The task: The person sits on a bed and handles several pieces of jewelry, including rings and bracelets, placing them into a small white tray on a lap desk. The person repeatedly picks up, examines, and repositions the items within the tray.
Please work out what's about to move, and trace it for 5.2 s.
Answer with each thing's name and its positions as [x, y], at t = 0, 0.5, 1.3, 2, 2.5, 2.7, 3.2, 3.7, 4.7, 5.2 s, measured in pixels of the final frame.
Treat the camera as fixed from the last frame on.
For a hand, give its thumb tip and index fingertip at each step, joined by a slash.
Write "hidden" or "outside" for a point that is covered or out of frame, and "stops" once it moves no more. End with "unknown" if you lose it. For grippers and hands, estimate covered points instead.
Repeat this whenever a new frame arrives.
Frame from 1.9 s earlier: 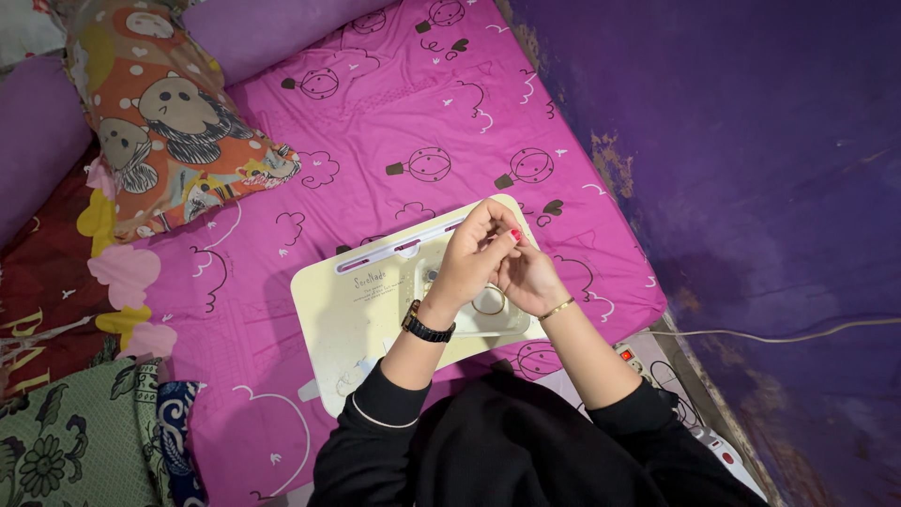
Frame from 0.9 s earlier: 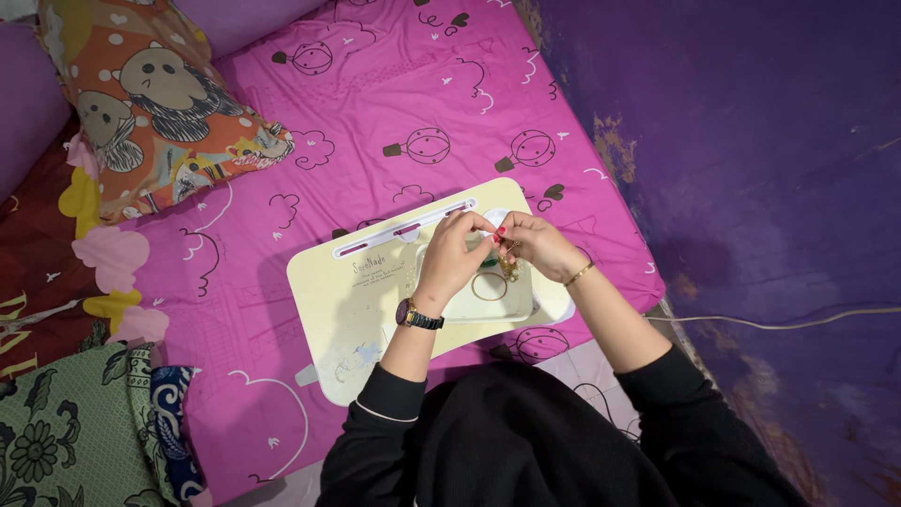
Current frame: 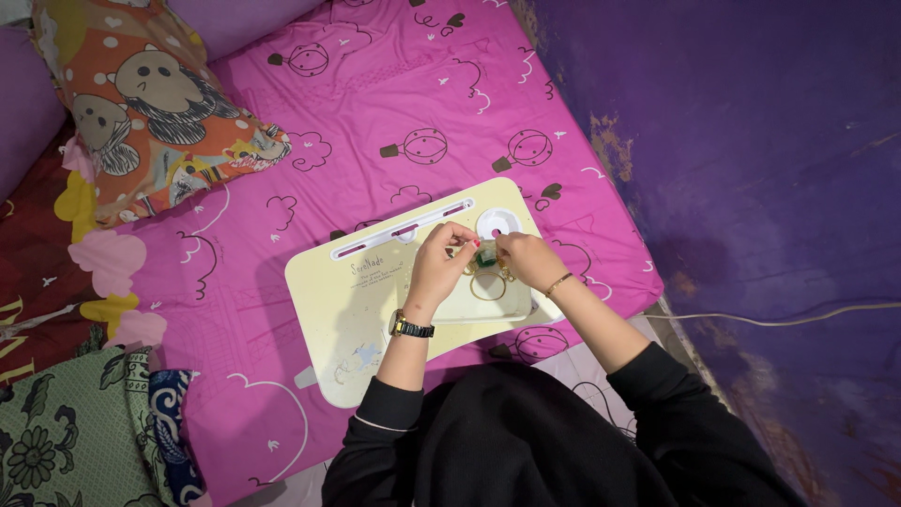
gold chain bracelet: hidden hidden [563, 269] [543, 277] [552, 261] [556, 252] [562, 239] [552, 235] [559, 221] [635, 109]
left hand: [479, 240]/[474, 238] [474, 244]/[470, 241] [538, 279]/[549, 279] [522, 280]/[527, 275] [528, 267]/[533, 255] [533, 261]/[530, 256] [546, 256]/[537, 243] [542, 253]/[533, 245] [550, 232]/[536, 233] [613, 125]/[598, 129]
right hand: [504, 253]/[506, 253] [503, 250]/[501, 250] [518, 190]/[516, 191] [465, 231]/[464, 226] [480, 205]/[482, 201] [487, 193]/[487, 190] [504, 178]/[504, 171] [498, 185]/[501, 181] [505, 194]/[510, 176] [570, 47]/[575, 37]

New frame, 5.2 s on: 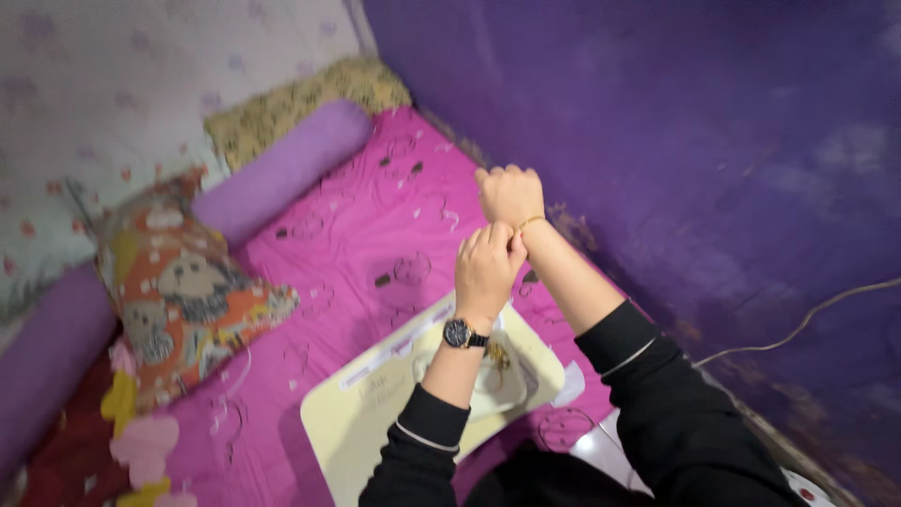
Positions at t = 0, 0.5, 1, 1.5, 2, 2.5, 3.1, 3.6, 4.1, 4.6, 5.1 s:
gold chain bracelet: [529, 223] [566, 208] [561, 229] [552, 225] [553, 230] [551, 231] [539, 233] [528, 254] [500, 279] [481, 298] [478, 318]
left hand: [519, 236]/[509, 241] [551, 224]/[543, 226] [542, 242]/[541, 251] [533, 240]/[526, 230] [544, 247]/[538, 246] [534, 241]/[532, 251] [527, 236]/[522, 248] [509, 247]/[516, 260] [454, 273]/[463, 287] [453, 285]/[455, 290] [422, 302]/[464, 281]
right hand: [486, 189]/[487, 182] [511, 202]/[522, 193] [507, 216]/[518, 207] [486, 195]/[493, 192] [490, 196]/[496, 191] [483, 202]/[492, 197] [478, 201]/[485, 197] [478, 196]/[476, 199] [521, 250]/[518, 243] [506, 277]/[502, 265] [490, 290]/[484, 283]

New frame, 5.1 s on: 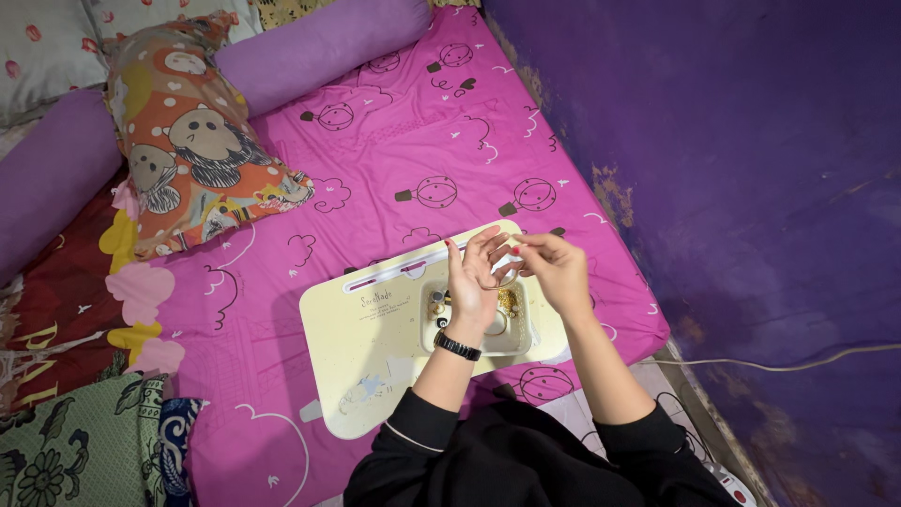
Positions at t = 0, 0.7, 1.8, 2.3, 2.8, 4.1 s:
black wristwatch: hidden hidden hidden hidden [471, 287] [492, 264]
left hand: [447, 243]/[495, 232] [410, 254]/[442, 244] [412, 259]/[427, 256] [418, 220]/[430, 218] [474, 175]/[482, 173] [517, 253]/[535, 239]
right hand: [521, 249]/[516, 239] [514, 284]/[511, 273] [502, 321]/[501, 308] [489, 323]/[494, 311] [490, 303]/[499, 286] [498, 288]/[508, 281]

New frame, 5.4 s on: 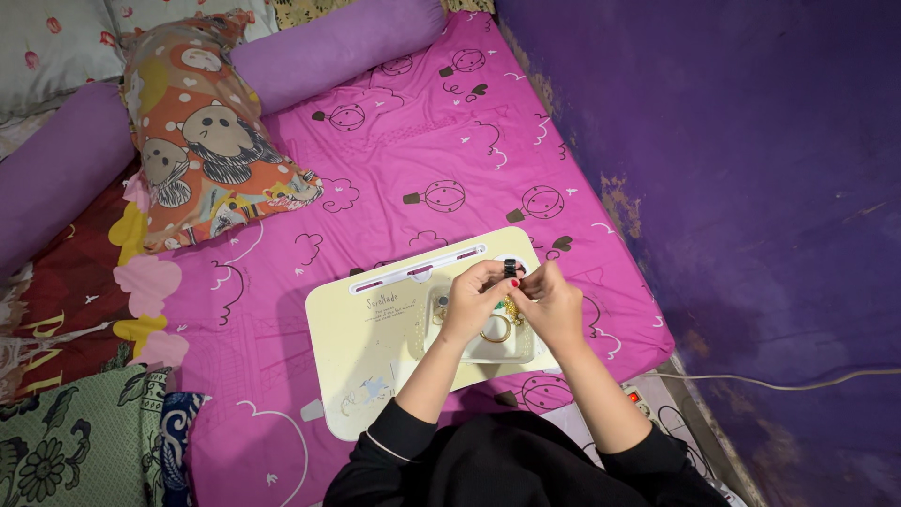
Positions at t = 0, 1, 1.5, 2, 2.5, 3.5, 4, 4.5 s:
black wristwatch: [510, 269] [499, 270] [483, 277] [497, 297] [514, 323] stops
left hand: [511, 282]/[515, 271] [475, 264]/[483, 252] [485, 281]/[471, 264] [504, 312]/[493, 302] [514, 336]/[508, 316] [495, 315]/[495, 305] [421, 277]/[423, 276] [416, 268]/[435, 257]
right hand: [511, 287]/[529, 281] [515, 276]/[511, 272] [502, 283]/[499, 274] [511, 296]/[509, 277] [519, 318]/[514, 302] [518, 295]/[515, 288] [520, 283]/[514, 280] [617, 224]/[574, 224]

